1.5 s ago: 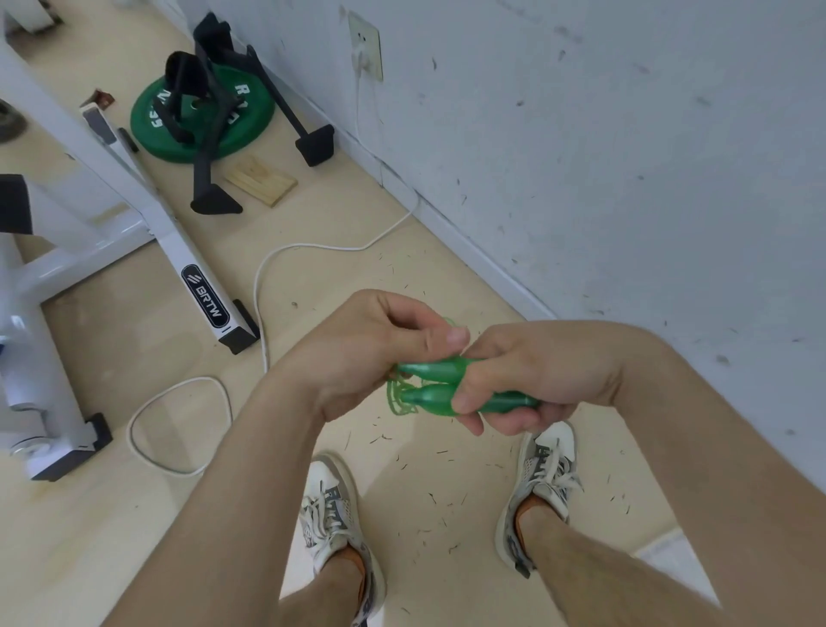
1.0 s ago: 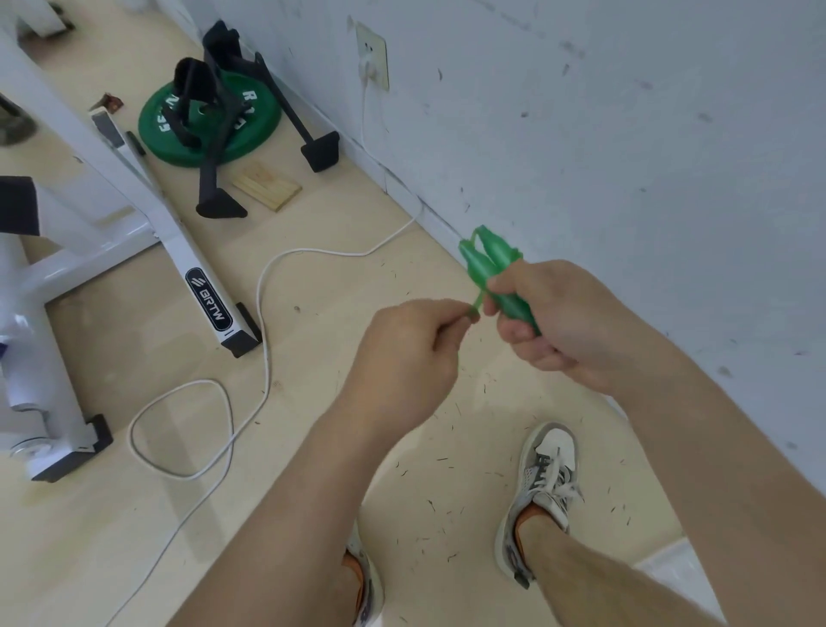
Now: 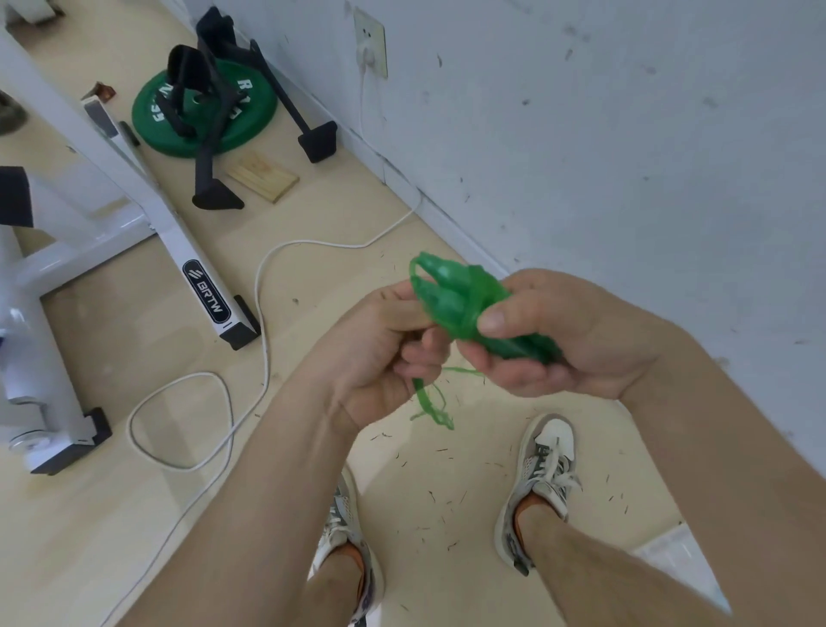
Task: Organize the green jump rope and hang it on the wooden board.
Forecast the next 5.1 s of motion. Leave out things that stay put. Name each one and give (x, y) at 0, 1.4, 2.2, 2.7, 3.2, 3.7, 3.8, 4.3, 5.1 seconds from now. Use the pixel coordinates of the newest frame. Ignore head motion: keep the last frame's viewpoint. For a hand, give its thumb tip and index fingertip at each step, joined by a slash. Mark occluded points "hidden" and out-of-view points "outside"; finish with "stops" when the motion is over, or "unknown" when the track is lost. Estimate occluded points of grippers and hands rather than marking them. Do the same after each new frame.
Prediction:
translucent green jump rope: (472, 308) (465, 338) (499, 290) (464, 374) (482, 326) (501, 278) (505, 283) (467, 365) (452, 286)
left hand: (467, 337)/(455, 323) (420, 354)/(442, 354) (474, 328)/(475, 338) (464, 326)/(467, 344) (465, 280)/(472, 327) (509, 330)/(511, 341) (513, 371)/(503, 372) (478, 316)/(475, 312) (435, 257)/(456, 264)
right hand: (479, 338)/(481, 375) (467, 383)/(466, 361) (507, 319)/(518, 304) (477, 402)/(468, 376) (490, 233)/(494, 303) (544, 244)/(568, 285) (549, 236)/(571, 281) (460, 269)/(491, 332) (445, 269)/(429, 268)

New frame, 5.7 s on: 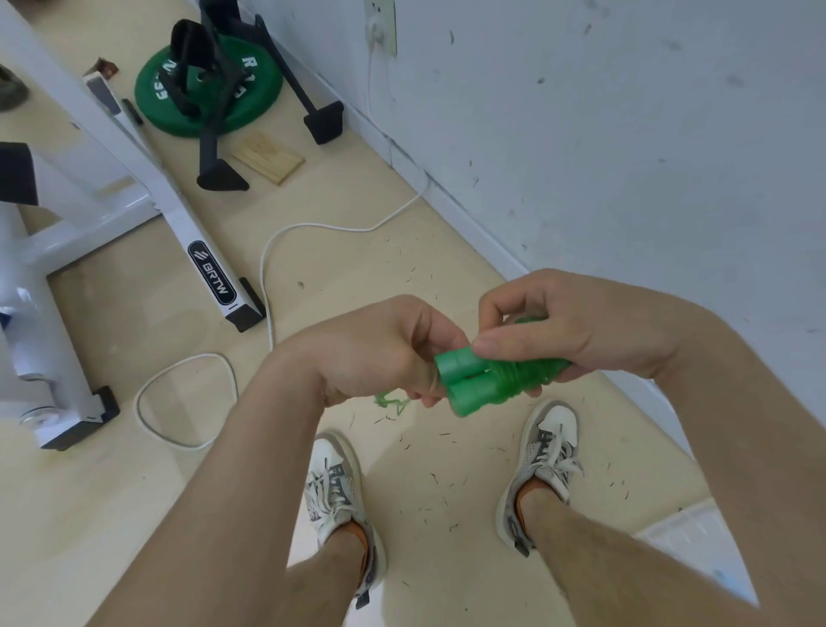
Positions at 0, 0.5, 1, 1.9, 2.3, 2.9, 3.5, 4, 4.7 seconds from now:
translucent green jump rope: (503, 375) (479, 370) (483, 279) (495, 366) (505, 279) (510, 313) (490, 304) (484, 284) (490, 342)
left hand: (429, 392)/(471, 393) (445, 321)/(460, 330) (465, 263)/(478, 252) (458, 325)/(478, 325) (489, 279)/(491, 269) (470, 346)/(496, 329) (449, 291)/(458, 283) (460, 286)/(465, 280) (476, 304)/(475, 298)
right hand: (465, 350)/(495, 363) (446, 342)/(482, 354) (503, 230)/(505, 291) (456, 331)/(499, 357) (522, 238)/(513, 286) (473, 264)/(495, 317) (467, 290)/(482, 243) (463, 277)/(469, 255) (455, 270)/(467, 322)

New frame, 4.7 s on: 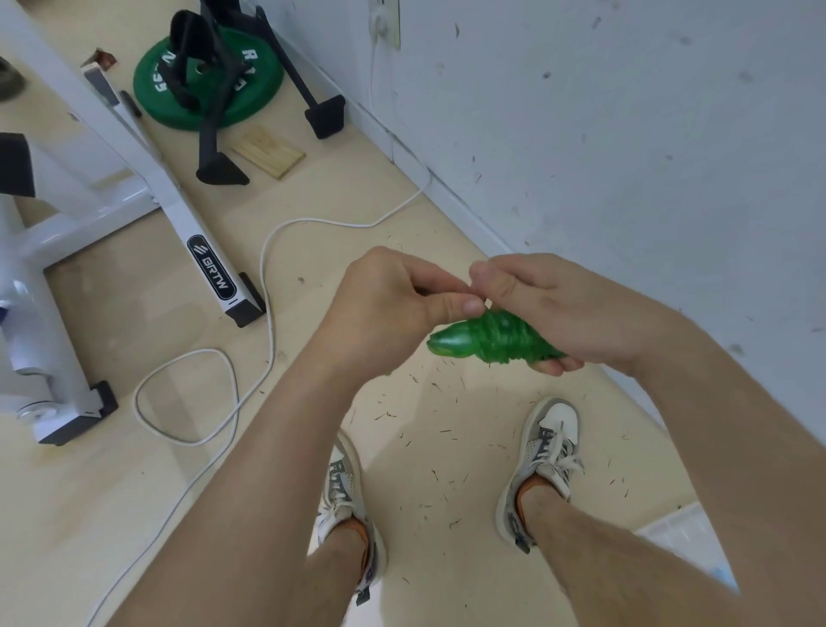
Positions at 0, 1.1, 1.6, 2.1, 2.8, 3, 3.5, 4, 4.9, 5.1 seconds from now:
translucent green jump rope: (498, 337) (505, 308) (492, 292) (495, 278) (516, 334) (519, 339) (519, 352) (523, 347) (543, 328) (544, 319)
left hand: (484, 299)/(483, 293) (482, 282)/(489, 287) (462, 278)/(466, 275) (466, 262)/(465, 263) (479, 343)/(471, 331) (492, 371)/(466, 358) (468, 361)/(478, 352) (459, 343)/(480, 331) (488, 293)/(495, 262) (473, 282)/(496, 256)
right hand: (465, 263)/(475, 317) (494, 277)/(506, 278) (448, 307)/(479, 285) (472, 303)/(497, 261) (506, 368)/(511, 325) (508, 370)/(515, 327) (500, 386)/(499, 349) (513, 381)/(499, 346) (528, 317)/(496, 297) (529, 301)/(502, 278)

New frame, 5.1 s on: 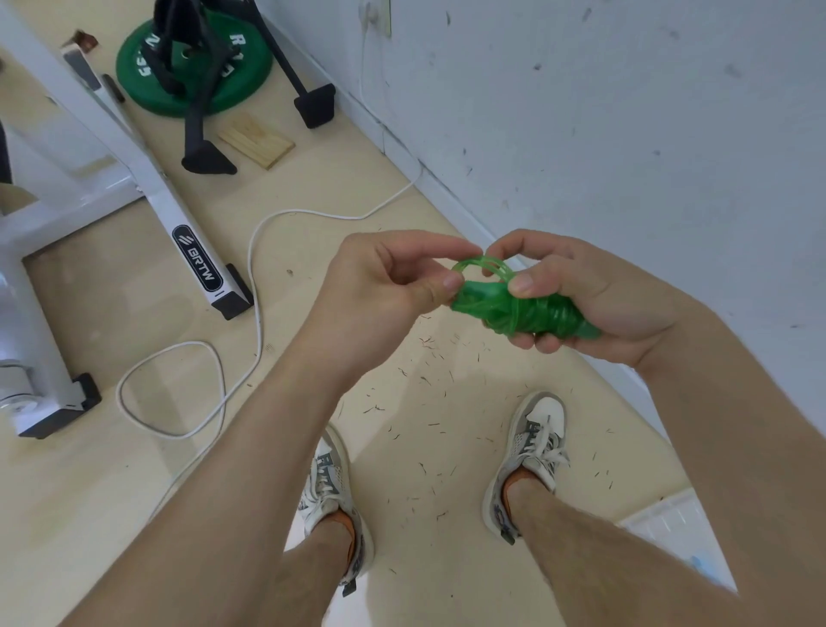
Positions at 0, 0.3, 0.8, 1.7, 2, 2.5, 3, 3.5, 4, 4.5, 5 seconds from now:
translucent green jump rope: (527, 313) (527, 292) (512, 284) (518, 295) (519, 307) (503, 280) (492, 291) (463, 286) (475, 283) (485, 265) (502, 284)
left hand: (458, 275)/(480, 250) (469, 287)/(474, 232) (459, 272)/(498, 207) (459, 289)/(458, 259) (453, 287)/(454, 268) (458, 263)/(459, 234) (449, 280)/(451, 258) (447, 253)/(419, 243) (446, 242)/(437, 235) (453, 222)/(470, 220) (480, 240)/(487, 245)
right hand: (512, 295)/(486, 272) (499, 269)/(493, 263) (486, 252)/(458, 213) (491, 262)/(471, 263) (490, 273)/(463, 280) (494, 241)/(464, 241) (477, 252)/(447, 263) (462, 245)/(411, 252) (466, 238)/(425, 248) (485, 225)/(456, 244) (480, 226)/(453, 250)

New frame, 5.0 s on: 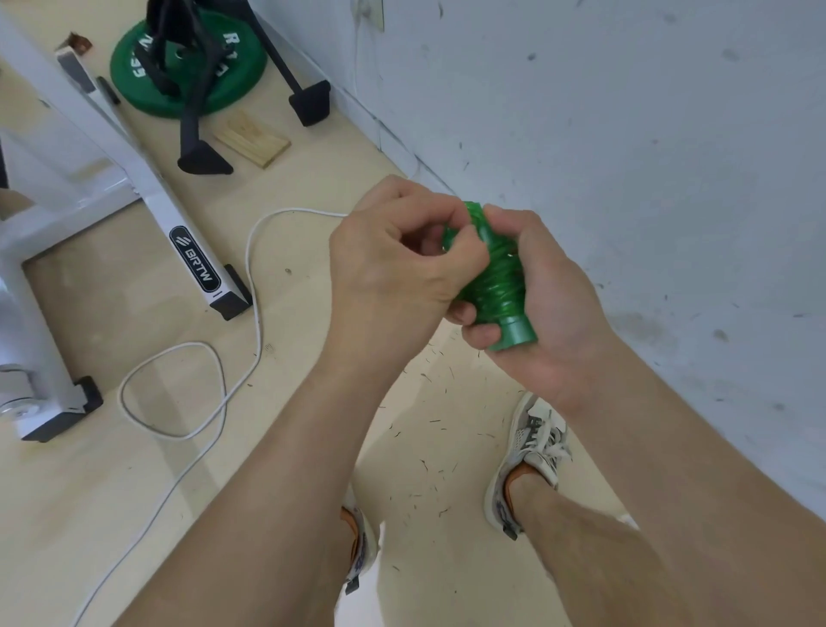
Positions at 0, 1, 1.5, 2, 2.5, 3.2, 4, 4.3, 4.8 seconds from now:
translucent green jump rope: (494, 278) (488, 291) (485, 271) (478, 292) (464, 302) hidden hidden hidden hidden
left hand: (471, 234)/(478, 238) (458, 276)/(417, 295) (416, 200)/(439, 241) (477, 268)/(416, 270) (418, 190)/(436, 218) unknown
right hand: (471, 219)/(443, 245) (471, 221)/(459, 266) (480, 204)/(449, 241) (485, 215)/(455, 264) (440, 274)/(410, 225) unknown

